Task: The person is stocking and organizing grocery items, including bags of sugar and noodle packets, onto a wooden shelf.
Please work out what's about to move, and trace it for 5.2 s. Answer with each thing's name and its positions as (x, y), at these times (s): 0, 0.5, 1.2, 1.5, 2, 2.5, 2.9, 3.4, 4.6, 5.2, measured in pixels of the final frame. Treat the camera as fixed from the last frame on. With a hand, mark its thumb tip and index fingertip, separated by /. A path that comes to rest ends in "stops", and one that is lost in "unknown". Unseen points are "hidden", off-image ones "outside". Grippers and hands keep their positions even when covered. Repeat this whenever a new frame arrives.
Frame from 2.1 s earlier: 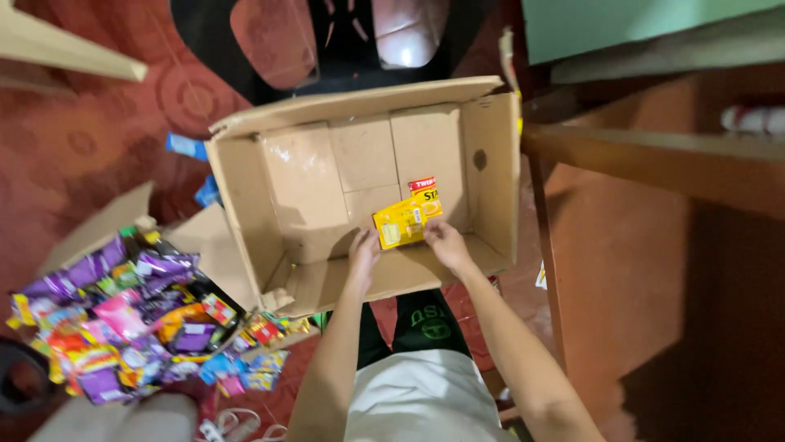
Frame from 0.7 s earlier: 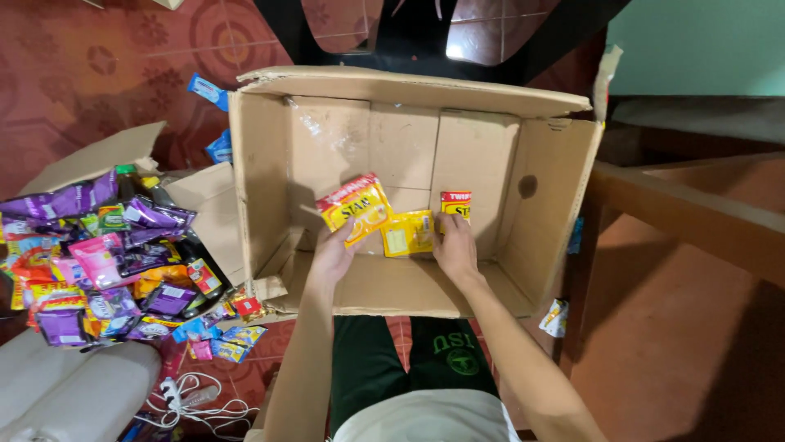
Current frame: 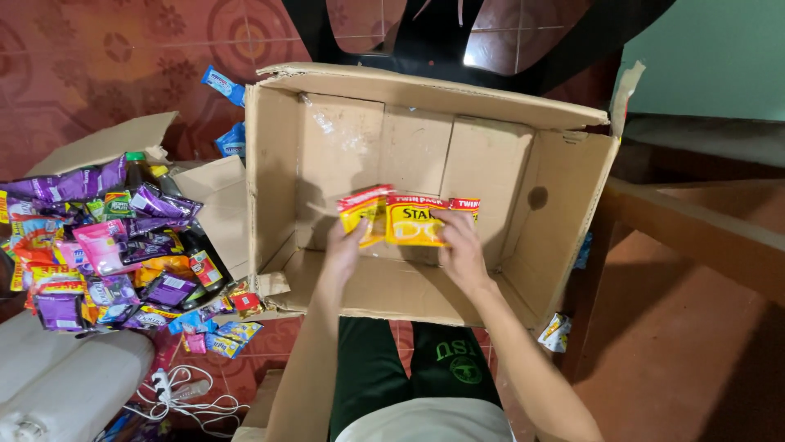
yellow Star margarine twin pack: (364, 215) (383, 207) (378, 210) (410, 227) (528, 340) outside outside outside outside outside
yellow Star margarine twin pack: (416, 221) (401, 223) (396, 228) (426, 245) (531, 364) outside outside outside outside outside
yellow Star margarine twin pack: (465, 211) (460, 213) (464, 212) (493, 248) outside outside outside outside outside outside
left hand: (362, 221)/(360, 209) (390, 224)/(385, 209) (385, 225)/(380, 212) (416, 244)/(414, 228) (534, 359)/(541, 320) outside outside outside outside outside
right hand: (446, 240)/(442, 236) (463, 233)/(451, 218) (452, 216)/(464, 202) (500, 245)/(482, 225) (671, 439)/(623, 391) outside outside outside outside outside

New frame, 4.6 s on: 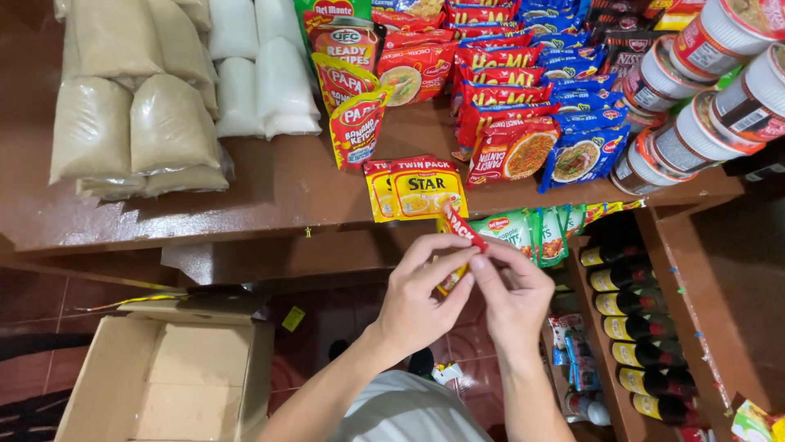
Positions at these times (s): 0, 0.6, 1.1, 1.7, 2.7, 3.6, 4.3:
yellow Star margarine twin pack: (457, 246) (460, 283) (463, 284) (310, 275) (277, 274) (426, 260) (440, 262)
left hand: (472, 275)/(476, 250) (463, 256)/(450, 251) (460, 251)/(451, 247) (292, 238)/(288, 236) (251, 250)/(254, 243) (423, 237)/(432, 229) (438, 238)/(446, 231)
right hand: (477, 260)/(480, 246) (477, 279)/(478, 258) (474, 277)/(478, 262) (366, 242)/(367, 250) (329, 247)/(326, 265) (437, 255)/(437, 257) (451, 257)/(451, 260)

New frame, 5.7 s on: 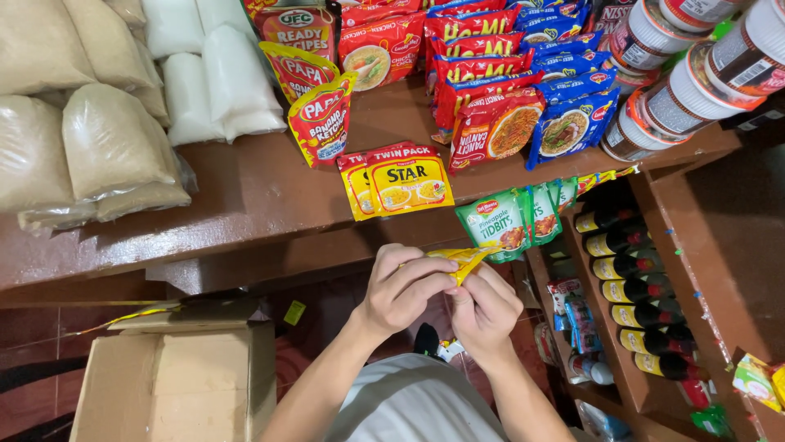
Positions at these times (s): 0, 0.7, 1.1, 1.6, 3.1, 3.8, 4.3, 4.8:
yellow Star margarine twin pack: (410, 179) (410, 179) (411, 182) (407, 184) (429, 295) (468, 300) (467, 296) (469, 290)
yellow Star margarine twin pack: (460, 260) (458, 261) (464, 266) (463, 265) (505, 284) (520, 267) (520, 264) (512, 254)
left hand: (453, 291)/(449, 277) (362, 225)/(350, 225) (433, 162)/(416, 137) (421, 165)/(406, 146) (461, 245)/(452, 242) (478, 269)/(467, 266) (478, 272)/(467, 268) (481, 283)/(475, 270)
right hand: (446, 279)/(456, 269) (480, 270)/(472, 268) (488, 273)/(478, 270) (486, 274)/(478, 271) (511, 296)/(523, 298) (491, 285)/(503, 283) (490, 284)/(501, 283) (491, 276)/(501, 276)

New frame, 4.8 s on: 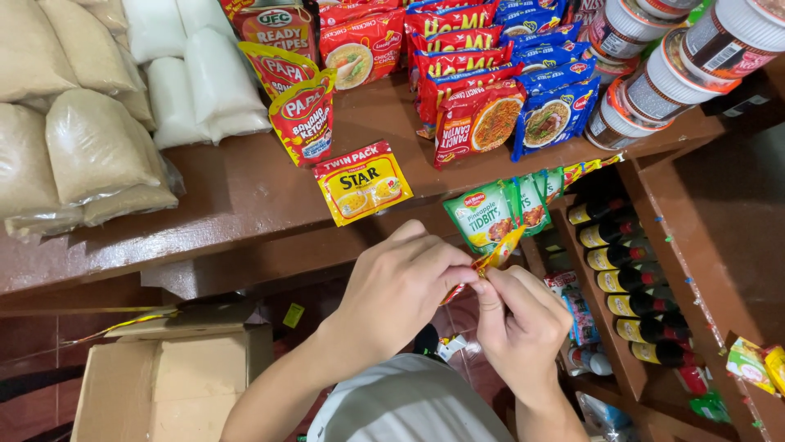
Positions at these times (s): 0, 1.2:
yellow Star margarine twin pack: (456, 287) (428, 271)
yellow Star margarine twin pack: (498, 250) (443, 252)
left hand: (467, 280)/(460, 267) (360, 196)/(316, 177)
right hand: (478, 273)/(489, 273) (477, 261)/(463, 271)

